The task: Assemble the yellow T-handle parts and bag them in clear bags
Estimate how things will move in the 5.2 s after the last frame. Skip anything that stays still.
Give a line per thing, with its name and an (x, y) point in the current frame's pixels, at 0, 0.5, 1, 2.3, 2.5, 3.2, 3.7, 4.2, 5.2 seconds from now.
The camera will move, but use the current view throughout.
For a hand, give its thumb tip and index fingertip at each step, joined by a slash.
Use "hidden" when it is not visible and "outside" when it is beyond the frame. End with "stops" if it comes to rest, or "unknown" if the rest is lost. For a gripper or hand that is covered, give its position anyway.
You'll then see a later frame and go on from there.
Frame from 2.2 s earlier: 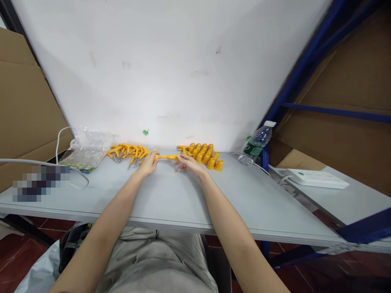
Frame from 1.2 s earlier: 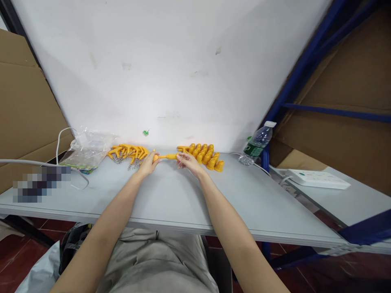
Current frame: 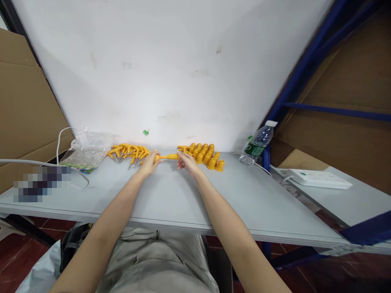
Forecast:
yellow T-handle corkscrew with sleeve: (169, 157) (169, 157) (169, 157) (179, 150) stops
yellow T-handle corkscrew: hidden hidden hidden hidden hidden (137, 155) (139, 153) (142, 147) (152, 152)
yellow plastic sleeve: (200, 157) (200, 157) (200, 157) (200, 157) (200, 157) (198, 158) (172, 163) (172, 161) (167, 158)
left hand: (161, 159)/(160, 156) (161, 160)/(161, 156) (161, 159)/(161, 152) (160, 160)/(161, 155) (160, 160)/(161, 155) (154, 160)/(158, 157) (147, 161)/(149, 160) (143, 148)/(146, 151) (146, 146)/(157, 152)
right hand: (176, 150)/(179, 158) (177, 150)/(179, 158) (177, 151)/(176, 157) (177, 158)/(179, 151) (177, 158)/(180, 151) (190, 158)/(190, 155) (167, 166)/(171, 165) (171, 164)/(170, 159) (168, 162)/(165, 156)

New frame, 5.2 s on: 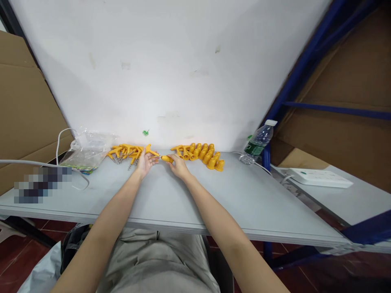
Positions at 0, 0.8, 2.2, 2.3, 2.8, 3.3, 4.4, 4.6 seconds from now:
yellow T-handle corkscrew: (152, 152) (157, 156) stops
left hand: (146, 146)/(157, 152) (156, 160)/(158, 152) (156, 160)/(160, 155) (156, 160)/(159, 155) (158, 160)/(159, 155) stops
right hand: (168, 162)/(165, 156) (172, 159)/(172, 153) (177, 149)/(174, 159) (174, 153)/(173, 154) (174, 156)/(173, 151) (174, 153)/(174, 156) (175, 148)/(174, 158) (176, 148)/(173, 158)

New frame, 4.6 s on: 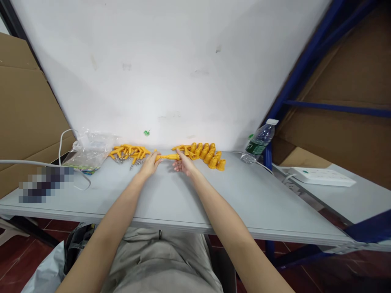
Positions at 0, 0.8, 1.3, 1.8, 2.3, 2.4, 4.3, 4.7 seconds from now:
yellow T-handle corkscrew: (160, 157) (179, 146) (178, 146) (175, 147) (176, 147) (176, 147) (172, 148) (172, 148)
yellow plastic sleeve: (173, 157) (181, 152) (179, 153) (175, 153) (174, 153) (174, 153) (172, 156) (172, 156)
left hand: (160, 159)/(161, 156) (154, 159)/(154, 152) (155, 164)/(157, 158) stops
right hand: (177, 148)/(174, 158) (180, 154)/(182, 149) (177, 152)/(180, 151) (173, 153)/(174, 150) (174, 153)/(174, 149) (176, 153)/(174, 149) (218, 158)/(219, 162) (220, 159)/(220, 163)

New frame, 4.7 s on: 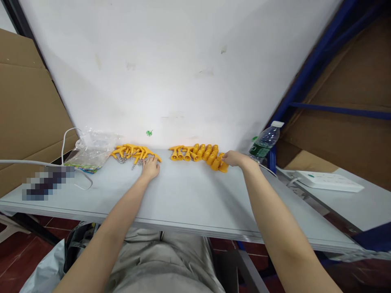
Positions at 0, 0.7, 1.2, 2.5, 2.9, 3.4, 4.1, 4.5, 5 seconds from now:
yellow T-handle corkscrew: (155, 157) (155, 157) (155, 157) (146, 151) (146, 154) (149, 158) (153, 155) (156, 156) (162, 160)
yellow plastic sleeve: (224, 167) (215, 171) (197, 159) (191, 161) (189, 163) (190, 160) (177, 159) stops
left hand: (157, 165)/(159, 159) (158, 164)/(159, 159) (158, 165)/(159, 159) (147, 154)/(145, 146) (147, 154)/(142, 150) (148, 153)/(147, 153) (149, 152)/(151, 150) (154, 153)/(155, 150) (166, 160)/(166, 155)
right hand: (224, 161)/(224, 165) (215, 162)/(215, 164) (195, 161)/(196, 159) (189, 163)/(188, 156) (185, 167)/(185, 161) (187, 164)/(188, 160) (180, 166)/(178, 158) (180, 165)/(177, 156) (183, 157)/(180, 156)

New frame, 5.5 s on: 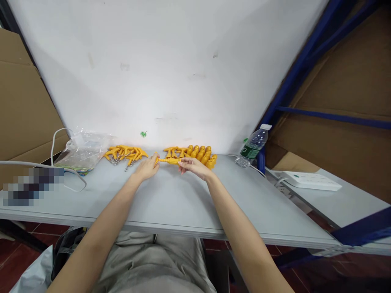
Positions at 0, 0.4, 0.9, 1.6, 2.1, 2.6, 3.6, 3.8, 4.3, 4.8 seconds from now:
yellow T-handle corkscrew: (158, 160) (156, 153) (154, 150) (156, 155) (155, 155) (154, 156) (154, 157) (153, 159) (152, 162) (152, 162)
yellow plastic sleeve: (173, 161) (172, 153) (171, 151) (170, 156) (169, 156) (168, 158) (168, 158) (167, 159) (166, 163) (165, 163)
left hand: (160, 164)/(159, 161) (156, 156)/(154, 152) (156, 155)/(156, 149) (157, 159)/(157, 152) (159, 160)/(157, 153) (157, 159)/(155, 153) (157, 159)/(155, 155) (157, 161)/(155, 157) (156, 164)/(153, 159) (148, 166)/(152, 158)
right hand: (177, 161)/(178, 167) (178, 150)/(173, 156) (175, 146)/(171, 153) (174, 150)/(170, 155) (172, 155)/(169, 156) (171, 155)/(169, 156) (171, 156)/(169, 155) (170, 161)/(169, 155) (168, 166)/(168, 159) (166, 164)/(167, 159)

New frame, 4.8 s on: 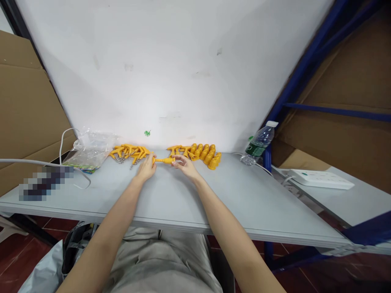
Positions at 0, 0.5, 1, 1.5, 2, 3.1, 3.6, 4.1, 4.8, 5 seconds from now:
yellow T-handle corkscrew: (156, 160) (171, 141) (168, 149) stops
yellow plastic sleeve: (169, 161) (178, 149) (167, 154) stops
yellow T-handle corkscrew: (142, 152) (142, 152) (142, 152) (143, 153) (146, 153) (153, 159) (153, 159) (153, 159) (154, 159) (153, 153)
yellow plastic sleeve: hidden hidden (204, 154) (206, 154) (203, 160) (177, 163) stops
black smartphone: hidden hidden hidden hidden hidden (59, 171) hidden hidden (64, 158) (64, 158)
left hand: (153, 165)/(157, 157) (154, 163)/(153, 152) (155, 165)/(155, 155) (143, 164)/(145, 159) (142, 162)/(141, 157) (90, 162)/(77, 155) unknown
right hand: (171, 162)/(171, 157) (176, 151)/(175, 145) (165, 157)/(161, 153) (198, 153)/(200, 145) (198, 161)/(198, 157) (173, 167)/(176, 166) (173, 168)/(177, 167) (173, 167)/(176, 167) (176, 167)/(176, 164) (176, 166)/(175, 161)

